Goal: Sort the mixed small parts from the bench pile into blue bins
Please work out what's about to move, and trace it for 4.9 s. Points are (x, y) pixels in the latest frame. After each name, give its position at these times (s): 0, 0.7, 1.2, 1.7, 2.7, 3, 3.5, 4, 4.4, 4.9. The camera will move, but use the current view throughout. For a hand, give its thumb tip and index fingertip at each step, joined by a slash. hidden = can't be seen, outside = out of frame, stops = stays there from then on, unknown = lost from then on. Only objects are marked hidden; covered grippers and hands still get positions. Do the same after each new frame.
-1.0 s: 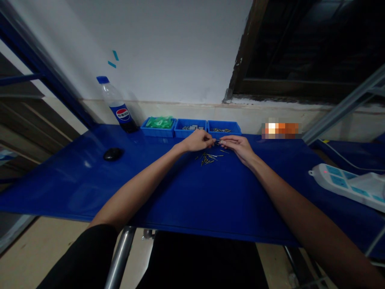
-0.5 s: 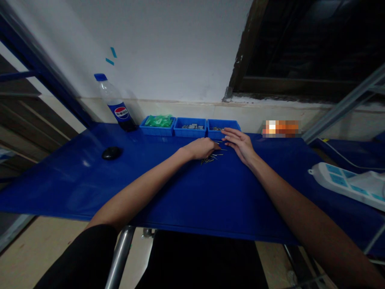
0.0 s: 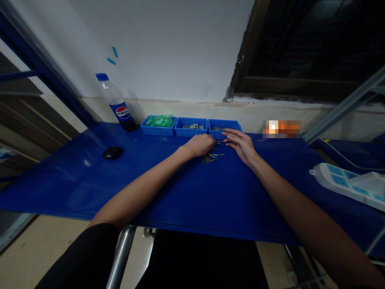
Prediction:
left hand: (212, 146)/(211, 148) (210, 144)/(212, 143) (208, 142)/(214, 140) unknown
right hand: (227, 137)/(225, 131) (221, 143)/(219, 138) (224, 139)/(223, 137) (230, 135)/(227, 130) (223, 139)/(221, 135) (215, 145)/(214, 141) (217, 141)/(217, 138) (223, 141)/(220, 136) (221, 145)/(217, 141) (220, 142)/(220, 137)

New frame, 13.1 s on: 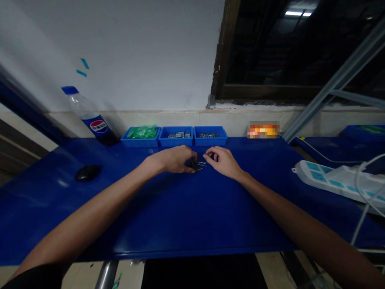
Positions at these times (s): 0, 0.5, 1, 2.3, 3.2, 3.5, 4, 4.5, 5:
thin metal pin: hidden hidden (194, 159) (200, 151) hidden hidden hidden hidden hidden
thin metal pin: hidden hidden hidden hidden hidden hidden (196, 158) (202, 154) (200, 151)
left hand: (193, 172)/(196, 164) (189, 167)/(192, 167) (191, 161)/(193, 161) (196, 153)/(196, 152) (190, 163)/(198, 157) (192, 164)/(198, 159) (193, 160)/(200, 153) (202, 155)/(197, 151) (198, 155)/(195, 154)
right hand: (205, 156)/(205, 157) (205, 154)/(205, 155) (205, 154)/(205, 156) (204, 152)/(204, 148) (209, 146)/(208, 142) (209, 147)/(207, 144) (209, 148)/(207, 144) (206, 151)/(203, 148) (206, 150)/(205, 147)

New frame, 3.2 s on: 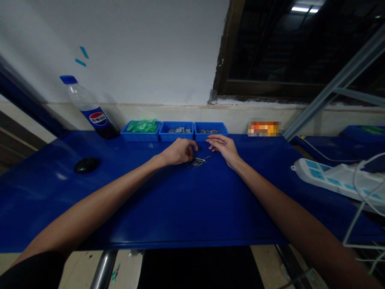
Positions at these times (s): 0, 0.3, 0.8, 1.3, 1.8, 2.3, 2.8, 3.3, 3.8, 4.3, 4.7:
thin metal pin: hidden hidden (196, 154) (202, 149) (201, 147) hidden hidden hidden hidden hidden hidden
thin metal pin: hidden hidden hidden hidden hidden hidden hidden (198, 151) (200, 147) (203, 139) hidden
left hand: (190, 159)/(198, 153) (192, 160)/(198, 155) (193, 155)/(200, 148) (202, 150)/(197, 147) (198, 151)/(195, 150) (186, 159)/(191, 159) (185, 153)/(193, 154) (195, 152)/(195, 150) (199, 148)/(197, 147) (194, 153)/(197, 151) (194, 159)/(201, 161)
right hand: (209, 142)/(208, 138) (209, 143)/(208, 139) (209, 143)/(207, 140) (206, 147)/(203, 144) (206, 146)/(205, 143) (211, 141)/(209, 133) (210, 142)/(208, 136) (205, 149)/(201, 146) (203, 151)/(201, 147) (208, 143)/(207, 138) (210, 142)/(208, 132)

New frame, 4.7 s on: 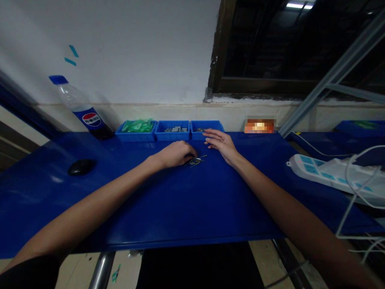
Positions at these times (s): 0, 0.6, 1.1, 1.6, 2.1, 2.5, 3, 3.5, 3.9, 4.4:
left hand: (191, 158)/(198, 159) (191, 156)/(197, 156) (191, 152)/(196, 154) (195, 146)/(194, 142) (194, 148)/(195, 144) (192, 155)/(198, 152) (190, 156)/(197, 156) (190, 155)/(195, 155) (192, 157)/(196, 154) (191, 153)/(195, 154)
right hand: (206, 140)/(204, 131) (206, 140)/(204, 134) (206, 140)/(203, 135) (202, 146)/(200, 143) (202, 146)/(201, 143) (207, 137)/(206, 128) (205, 139)/(203, 134) stops

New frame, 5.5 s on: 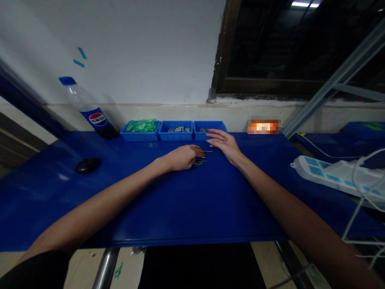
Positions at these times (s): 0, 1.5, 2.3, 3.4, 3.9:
left hand: (195, 158)/(207, 159) (197, 148)/(202, 144) (196, 156)/(210, 152) (194, 152)/(200, 152) (198, 149)/(201, 144)
right hand: (209, 141)/(208, 130) (209, 143)/(206, 138) (209, 137)/(210, 123) (210, 140)/(208, 133) (207, 146)/(204, 144)

